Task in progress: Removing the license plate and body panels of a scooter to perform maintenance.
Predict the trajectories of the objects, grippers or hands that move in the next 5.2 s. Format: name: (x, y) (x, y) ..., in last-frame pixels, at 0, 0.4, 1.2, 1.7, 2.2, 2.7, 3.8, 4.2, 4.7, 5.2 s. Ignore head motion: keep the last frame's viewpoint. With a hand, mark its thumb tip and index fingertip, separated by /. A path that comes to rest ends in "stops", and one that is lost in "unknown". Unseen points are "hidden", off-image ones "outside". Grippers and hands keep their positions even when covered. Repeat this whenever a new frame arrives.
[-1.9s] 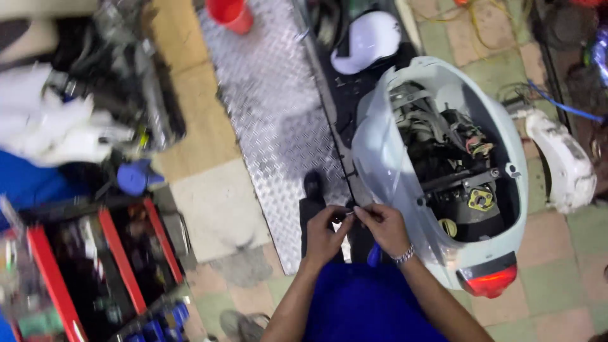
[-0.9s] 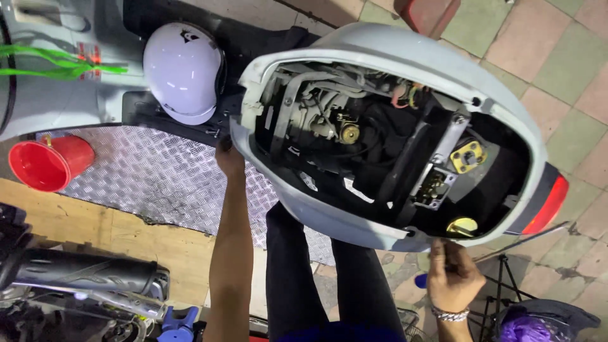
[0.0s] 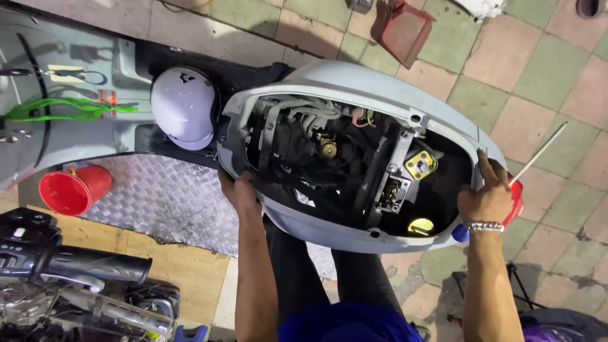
pale blue scooter rear body shell with red tail light: (366, 157) (367, 153) (399, 191) (359, 181) (342, 171) (329, 155) stops
blue-handled screwdriver: (518, 178) (547, 180) outside (545, 268) (464, 254) outside outside (559, 30) (414, 10) (370, 35)
red dustpan: (406, 33) (406, 33) (406, 33) (406, 33) (406, 33) (406, 33) (406, 33) (406, 33) (406, 33) (383, 39)
left hand: (251, 176)/(227, 154) (232, 174)/(203, 147) (246, 268)/(202, 225) (207, 214)/(175, 188) (232, 214)/(207, 198) (587, 328)/(576, 302) outside/(601, 88) (569, 46)/(563, 48) (441, 45)/(440, 51) (396, 42)/(383, 56)
right hand: (470, 190)/(481, 149) (494, 197)/(510, 154) (585, 304)/outside (453, 283)/(484, 240) (418, 278)/(449, 250) outside/(581, 339) outside outside (428, 14)/(425, 1) (384, 38)/(385, 35)

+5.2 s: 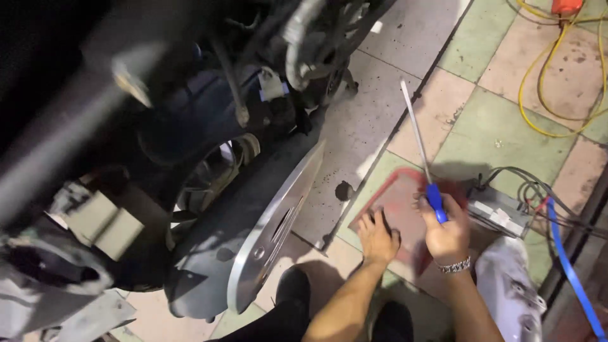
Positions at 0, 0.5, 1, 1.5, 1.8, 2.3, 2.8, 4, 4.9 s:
blue-handled screwdriver: (426, 171) (426, 182) hidden hidden hidden hidden hidden outside outside
red dustpan: (404, 214) (404, 147) stops
left hand: (397, 231)/(379, 208) (410, 188)/(412, 192) unknown
right hand: (415, 196)/(419, 200) (425, 217)/(423, 222) unknown

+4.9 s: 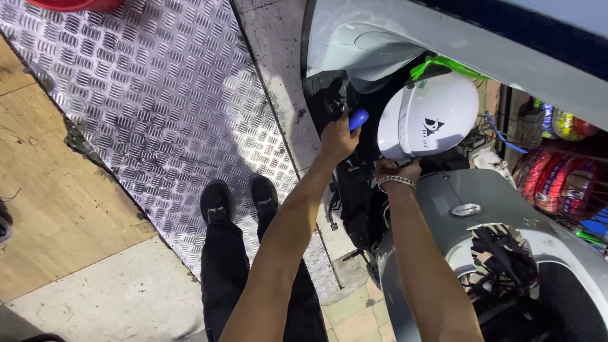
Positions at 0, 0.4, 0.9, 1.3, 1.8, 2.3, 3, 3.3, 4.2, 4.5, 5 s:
blue-handled screwdriver: (357, 120) (308, 164) (204, 303) outside outside outside outside outside outside outside outside
black T-handle socket wrench: hidden (333, 166) (275, 244) outside outside outside outside outside outside outside outside
left hand: (360, 125)/(349, 118) (316, 169)/(308, 156) (227, 291)/(227, 289) outside outside outside outside outside outside outside outside
right hand: (419, 155)/(403, 157) (408, 149)/(395, 146) (381, 160)/(369, 161) outside outside outside outside outside outside outside outside

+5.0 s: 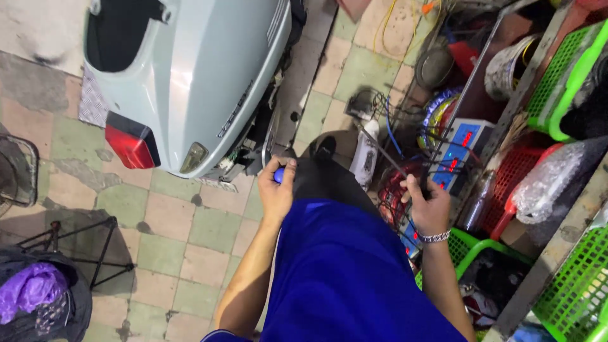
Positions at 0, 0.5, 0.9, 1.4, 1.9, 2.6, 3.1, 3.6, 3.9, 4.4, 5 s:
blue-handled screwdriver: (279, 175) (276, 211) (293, 182) (301, 137) stops
black T-handle socket wrench: (391, 161) (362, 182) (332, 137) (334, 119) (332, 119) (322, 97) (319, 97) (330, 90) (326, 72) (322, 88) (323, 99)
left hand: (293, 161)/(294, 166) (284, 208)/(277, 193) (299, 180)/(290, 178) (300, 145)/(295, 139) (307, 130)/(307, 129) (306, 92)/(302, 98) (301, 92)/(300, 96) (317, 107)/(315, 106) (359, 95)/(354, 93) (328, 114)/(325, 113) (319, 95)/(322, 94)
right hand: (410, 177)/(404, 184) (383, 197)/(377, 202) (358, 142)/(357, 144) (352, 135)/(353, 133) (355, 132)/(356, 128) (335, 101)/(333, 95) (331, 98)/(327, 92) (337, 97)/(329, 89) (353, 85)/(351, 76) (337, 95)/(332, 85) (366, 92)/(349, 108)

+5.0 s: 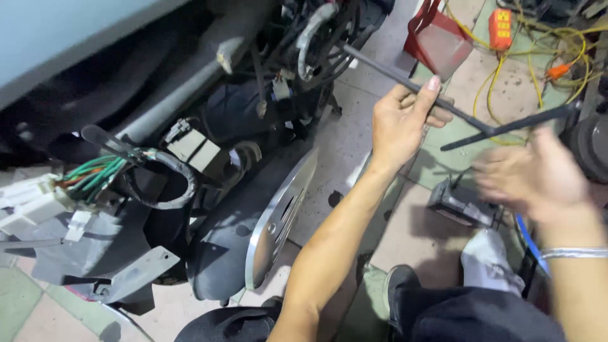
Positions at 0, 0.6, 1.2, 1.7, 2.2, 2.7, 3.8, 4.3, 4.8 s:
black T-handle socket wrench: (442, 103) (447, 95) (449, 91) (452, 98) (444, 102) (430, 102) (424, 101) (423, 97) (420, 102)
left hand: (435, 83)/(437, 94) (430, 72)/(436, 75) (427, 65)/(434, 79) (426, 73)/(427, 87) (409, 71)/(417, 90) (400, 68)/(415, 73) (386, 62)/(395, 66) (386, 57)/(396, 59) (382, 58)/(391, 62)
right hand: (547, 119)/(484, 163) (499, 119)/(504, 99) (512, 109)/(502, 87) (492, 124)/(493, 104) (484, 138)/(488, 118) (467, 130)/(467, 119) (455, 136)/(465, 123) (487, 149)/(464, 135) (491, 135)/(464, 161)

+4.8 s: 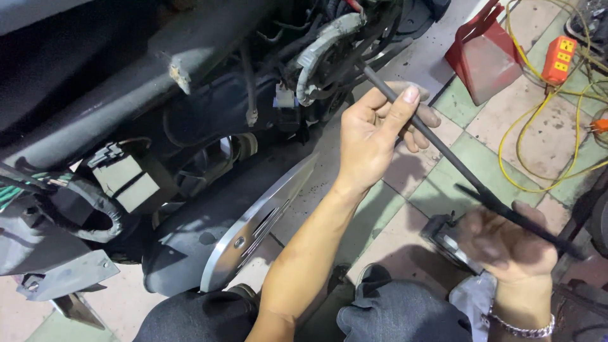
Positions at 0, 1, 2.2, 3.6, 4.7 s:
black T-handle socket wrench: (445, 150) (455, 154) (451, 133) (445, 132) (449, 136)
left hand: (413, 93)/(423, 96) (442, 120)/(435, 122) (429, 105)/(410, 110) (426, 110)/(418, 92) (426, 95)/(421, 112)
right hand: (517, 208)/(475, 226) (515, 179)/(528, 177) (498, 184)/(499, 171) (472, 167)/(490, 153) (458, 166)/(489, 149)

